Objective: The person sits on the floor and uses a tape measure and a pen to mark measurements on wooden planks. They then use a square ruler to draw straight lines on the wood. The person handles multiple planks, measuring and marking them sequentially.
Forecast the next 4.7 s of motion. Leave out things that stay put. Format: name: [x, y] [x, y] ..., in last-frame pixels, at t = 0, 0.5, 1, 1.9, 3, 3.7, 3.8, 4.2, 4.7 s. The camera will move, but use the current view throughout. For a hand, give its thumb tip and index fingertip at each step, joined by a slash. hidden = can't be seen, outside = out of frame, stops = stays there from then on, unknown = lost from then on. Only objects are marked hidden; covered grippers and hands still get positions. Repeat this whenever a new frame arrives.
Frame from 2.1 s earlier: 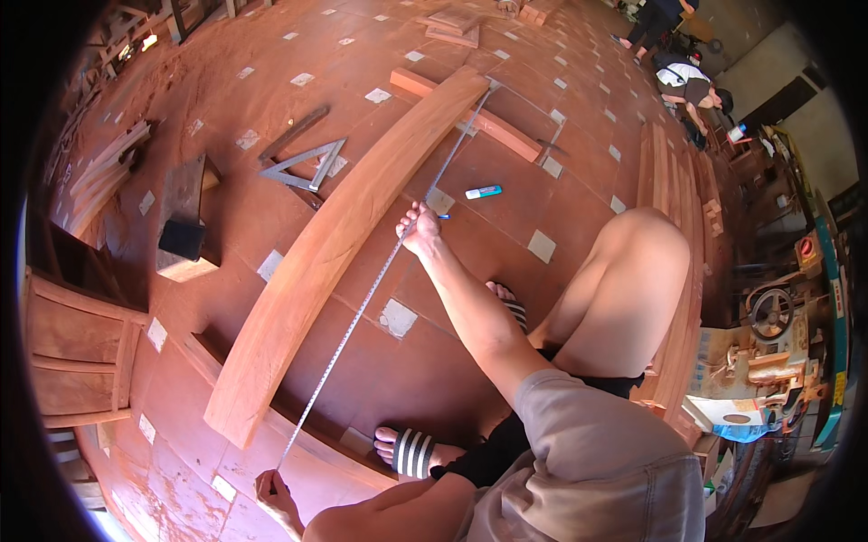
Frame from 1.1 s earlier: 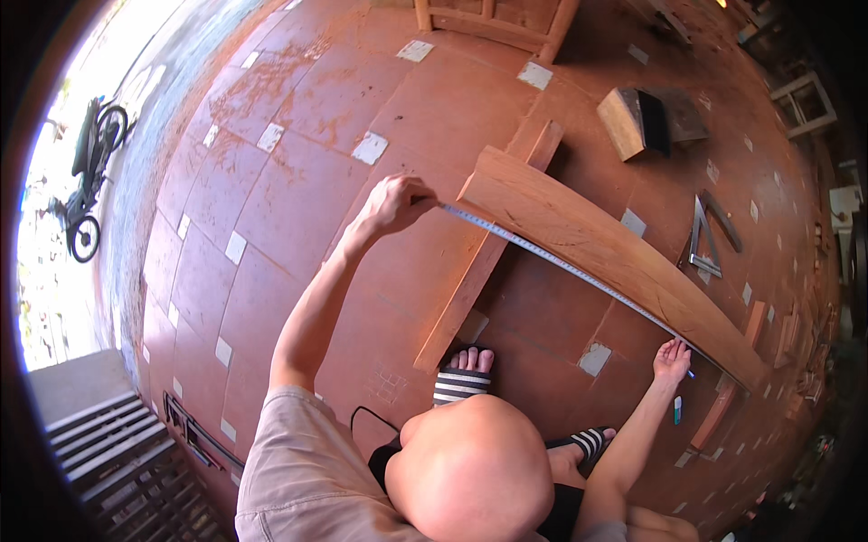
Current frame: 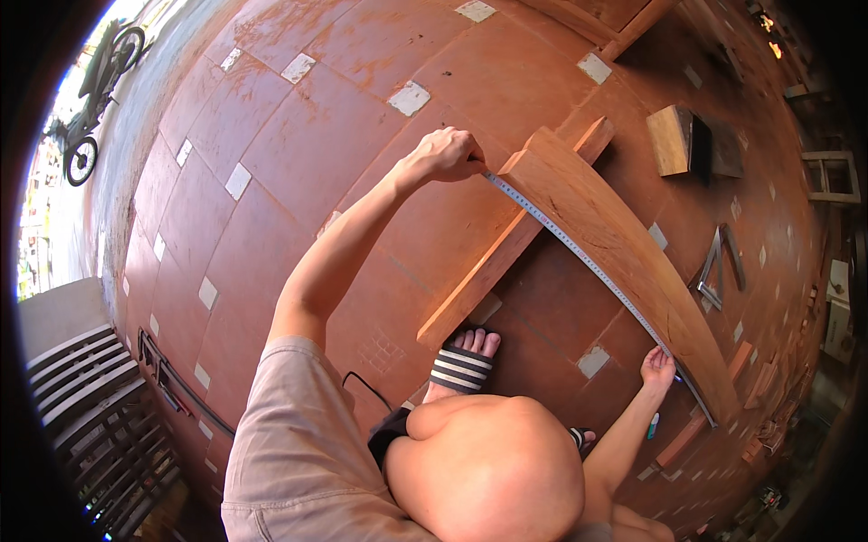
red tape measure: [586, 257] [582, 257] [576, 287] [408, 217] [385, 204] stops
blue pen: [677, 377] [675, 377] [670, 398] [593, 305] [630, 257] [632, 258] [632, 258] [634, 260] [638, 261]
left hand: [481, 168]/[478, 166] [475, 171]/[473, 167] [482, 200]/[478, 197] [429, 205]/[425, 209] [504, 142]/[499, 139] [514, 140]/[513, 151] [514, 139]/[512, 149] [517, 142]/[512, 150] [523, 144]/[503, 137]
right hand: [672, 352]/[665, 346] [669, 351]/[665, 345] [672, 377]/[670, 372] [572, 282]/[570, 276] [593, 274]/[640, 225] [597, 277]/[640, 226] [598, 277]/[640, 226] [601, 276]/[643, 226] [606, 278]/[643, 228]

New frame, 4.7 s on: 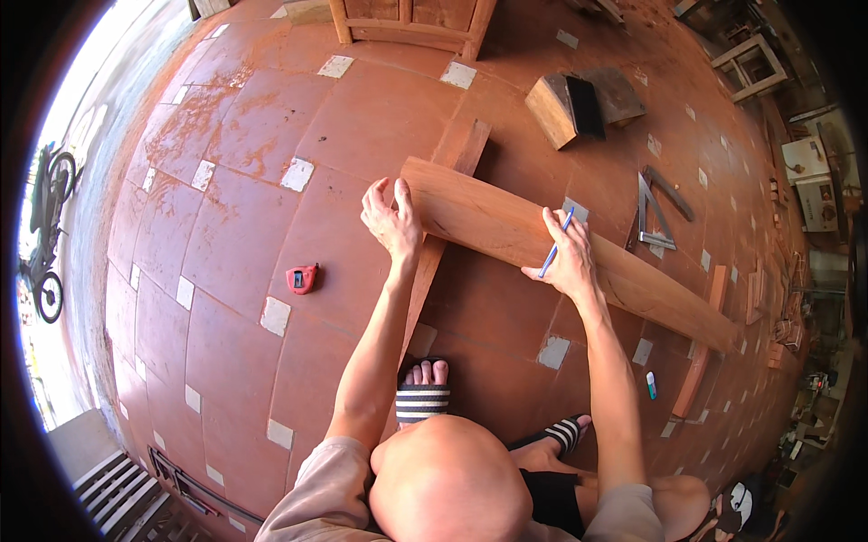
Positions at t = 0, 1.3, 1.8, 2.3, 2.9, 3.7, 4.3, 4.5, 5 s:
blue pen: [556, 243] [646, 279] [627, 448] [540, 541] [540, 536] [555, 504] [645, 464] [637, 462] [742, 473]
narrow light brown wooden plank: hidden [642, 518] [642, 518] [642, 518] [640, 528] [655, 505] [660, 467] [659, 459] [755, 419]
left hand: [401, 180]/[383, 180] [494, 252]/[530, 194] [493, 279]/[536, 244] [596, 370]/[610, 364] [571, 507]/[570, 494] [576, 486]/[568, 470] [562, 401]/[576, 370] [525, 344]/[555, 305] [487, 362]/[539, 314]
right hand: [531, 271]/[549, 209] [639, 292]/[647, 268] [612, 452]/[633, 438] [546, 525]/[551, 541] [555, 528]/[546, 521] [572, 492]/[554, 492] [660, 461]/[646, 451] [663, 449]/[651, 440] [770, 456]/[769, 445]

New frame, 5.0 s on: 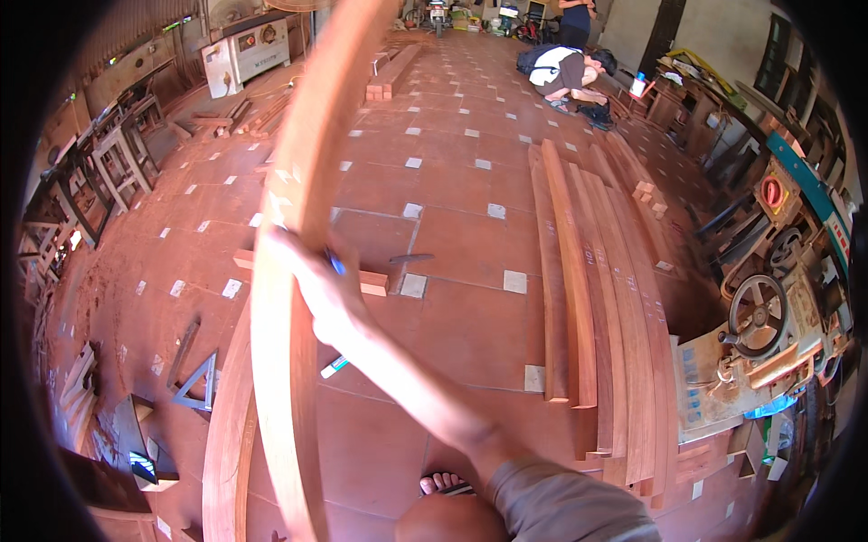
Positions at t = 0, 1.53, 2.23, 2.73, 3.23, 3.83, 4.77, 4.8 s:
blue pen: [335, 263] [277, 413] [265, 398] [289, 333] [297, 322] [305, 311] [309, 305] [309, 305]
narrow light brown wooden plank: [289, 244] [262, 474] [261, 512] [273, 480] [287, 461] stops
left hand: outside/[266, 535] outside outside outside outside outside outside outside
right hand: [273, 230]/[275, 230] [300, 425]/[271, 428] [286, 413]/[263, 411] [284, 352]/[285, 334] [286, 316]/[304, 321] [276, 320]/[292, 325] [278, 316]/[295, 319] [278, 316]/[296, 318]

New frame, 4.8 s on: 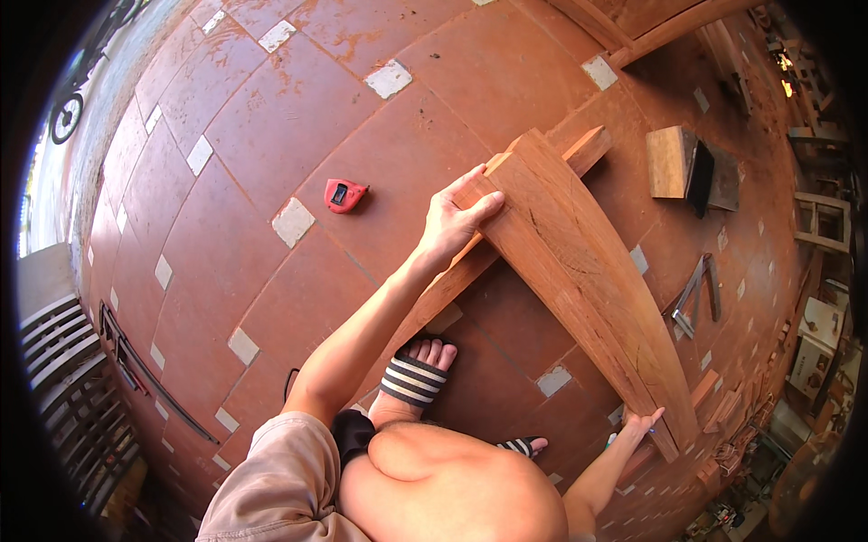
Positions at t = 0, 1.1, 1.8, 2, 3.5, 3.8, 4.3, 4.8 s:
blue pen: [651, 430] [630, 411] [631, 417] [631, 412] [629, 436] [623, 456] [638, 453] [636, 459]
narrow light brown wooden plank: [576, 314] [579, 342] [592, 353] [597, 357] [600, 365] [611, 379] stops
left hand: [502, 196]/[488, 168] [630, 321]/[655, 284] [618, 353]/[656, 303] [589, 371]/[655, 326] [593, 359]/[654, 327] [588, 359]/[650, 325] stops
right hand: [666, 404]/[651, 398] [651, 395]/[640, 384] [654, 407]/[645, 387] [656, 402]/[644, 387] [647, 431]/[641, 417] [626, 456]/[625, 444] [639, 457]/[637, 446] [638, 458]/[635, 450]

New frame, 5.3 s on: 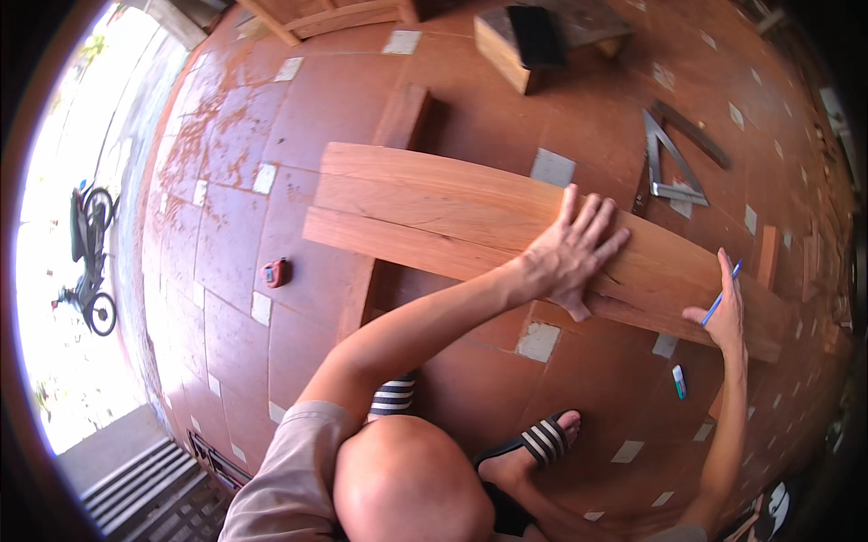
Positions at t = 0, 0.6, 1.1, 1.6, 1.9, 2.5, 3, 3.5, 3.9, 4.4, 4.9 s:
blue pen: [720, 294] [692, 376] [634, 299] [637, 347] [668, 428] outside outside [615, 536] [642, 515] hidden hidden
narrow light brown wooden plank: [597, 301] [572, 297] [612, 268] [644, 324] [650, 400] [661, 474] [668, 499] stops
narrow reddish wooden plank: [683, 530] [683, 530] [683, 530] [683, 530] [683, 530] [683, 530] outside [655, 523] [604, 482] [683, 512] [642, 434]
left hand: [581, 312]/[625, 228] [334, 180]/[300, 143] [367, 166]/[355, 144] [327, 202]/[324, 170] [415, 274]/[424, 254] [586, 461]/[579, 446] [579, 529]/[577, 508] [591, 510]/[578, 477] [477, 469]/[499, 411] [516, 447]/[553, 405] unknown
right hand: [689, 315]/[725, 251] [668, 387]/[694, 351] [641, 285]/[619, 292] [652, 338]/[637, 324] [682, 423]/[669, 410] [589, 530]/outside [563, 533]/outside [628, 530]/[619, 520] [663, 505]/[661, 478] unknown

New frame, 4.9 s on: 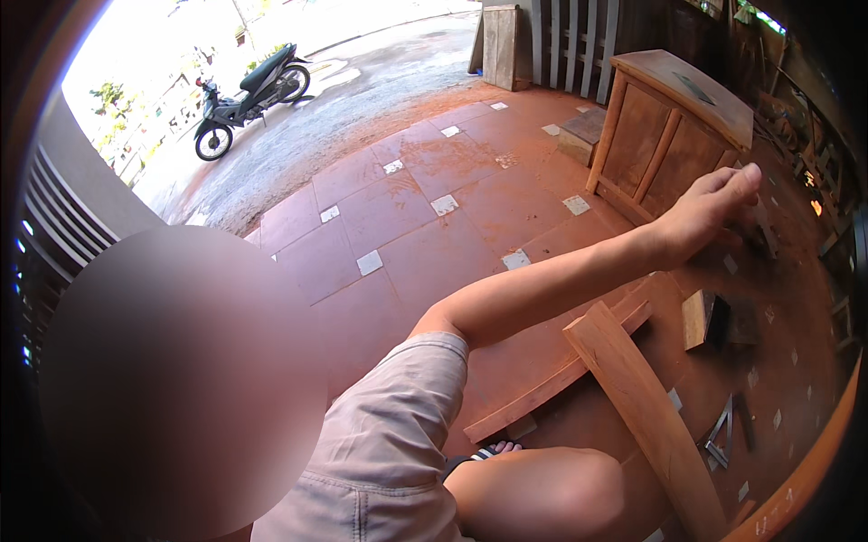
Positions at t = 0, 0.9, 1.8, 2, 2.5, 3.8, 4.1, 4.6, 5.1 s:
narrow reddish wooden plank: outside [614, 462] [661, 516] [661, 517] [663, 506] [628, 457] stops
left hand: [750, 177]/[754, 190] [602, 415]/[595, 422] [585, 390]/[586, 390] [587, 383]/[587, 383] [595, 381]/[593, 382] [621, 398]/[596, 400] stops

